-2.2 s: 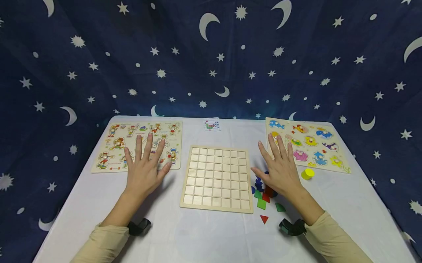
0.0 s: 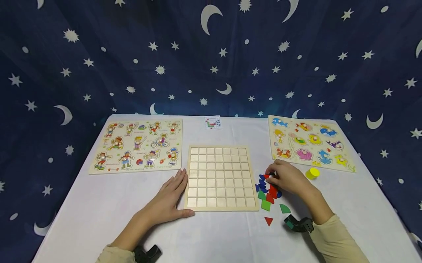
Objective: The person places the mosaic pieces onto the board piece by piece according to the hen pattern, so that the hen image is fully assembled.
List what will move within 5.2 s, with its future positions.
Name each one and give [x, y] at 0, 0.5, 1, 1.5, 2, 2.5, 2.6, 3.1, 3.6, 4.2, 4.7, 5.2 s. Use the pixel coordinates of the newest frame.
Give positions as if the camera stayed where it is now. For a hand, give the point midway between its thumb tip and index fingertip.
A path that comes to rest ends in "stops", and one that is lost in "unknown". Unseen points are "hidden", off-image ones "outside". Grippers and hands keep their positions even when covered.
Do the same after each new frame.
red triangle mosaic piece: [266, 176] [265, 176] [264, 173] [253, 162] [217, 158] [208, 160] [207, 160] [199, 162] stops
left hand: [192, 194] [194, 192] [194, 192] [194, 186] [193, 184] [195, 160] stops
right hand: [269, 179] [267, 179] [266, 178] [250, 165] [217, 160] [209, 160] [207, 160] [200, 163] stops

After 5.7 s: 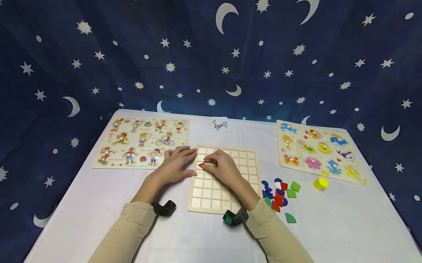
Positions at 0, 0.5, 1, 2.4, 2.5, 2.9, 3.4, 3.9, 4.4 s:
red quarter-circle mosaic piece: [284, 186] [284, 186] [284, 186] [284, 185] [285, 185] [284, 184] [271, 167] [227, 158] [214, 157]
right hand: [205, 164] [251, 157] [284, 175] [285, 186] [286, 187] [286, 187] [271, 169] [227, 157] [214, 157]

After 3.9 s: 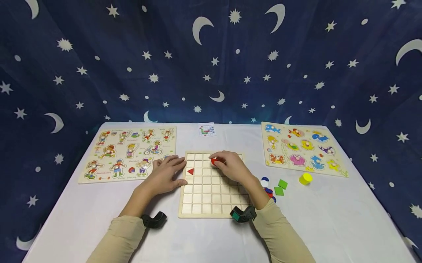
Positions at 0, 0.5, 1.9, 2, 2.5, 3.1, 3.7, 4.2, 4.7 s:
red quarter-circle mosaic piece: [214, 161] [201, 162] stops
right hand: [214, 160] [202, 161] [200, 162] [201, 163] [200, 163] [227, 148] [265, 182] stops

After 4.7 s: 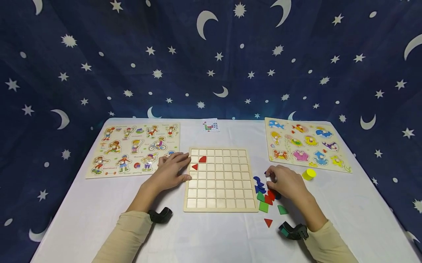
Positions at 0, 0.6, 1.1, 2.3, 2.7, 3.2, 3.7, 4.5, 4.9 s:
white eye mosaic piece: [268, 179] [265, 179] [240, 172] [209, 164] [211, 163] [208, 164] [204, 165] stops
right hand: [269, 181] [265, 181] [241, 173] [208, 165] [209, 164] [207, 164] [203, 166] stops

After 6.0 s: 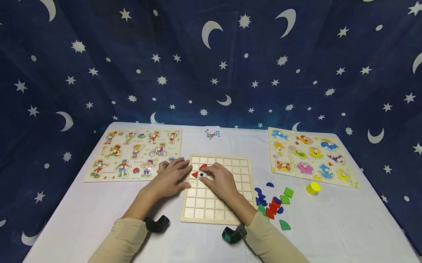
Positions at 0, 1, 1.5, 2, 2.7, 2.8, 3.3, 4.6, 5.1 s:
light green square mosaic piece: [289, 192] [289, 192] [289, 192] [289, 191] [283, 185] [278, 182] [234, 171] [203, 183] [203, 183]
right hand: [201, 175] [268, 174] [287, 192] [290, 193] [284, 185] [278, 182] [237, 172] [204, 181] [203, 184]

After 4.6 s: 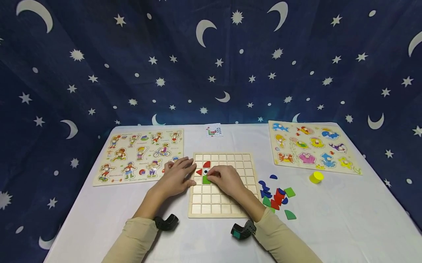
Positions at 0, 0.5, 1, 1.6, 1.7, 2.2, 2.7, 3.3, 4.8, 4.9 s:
light green square mosaic piece: [289, 192] [289, 192] [289, 192] [289, 192] [289, 192] [289, 192] [290, 192] [289, 193] [219, 189] [214, 189]
right hand: [207, 178] [207, 181] [208, 181] [227, 169] [238, 171] [283, 185] [286, 192] [290, 194] [218, 191] [214, 191]

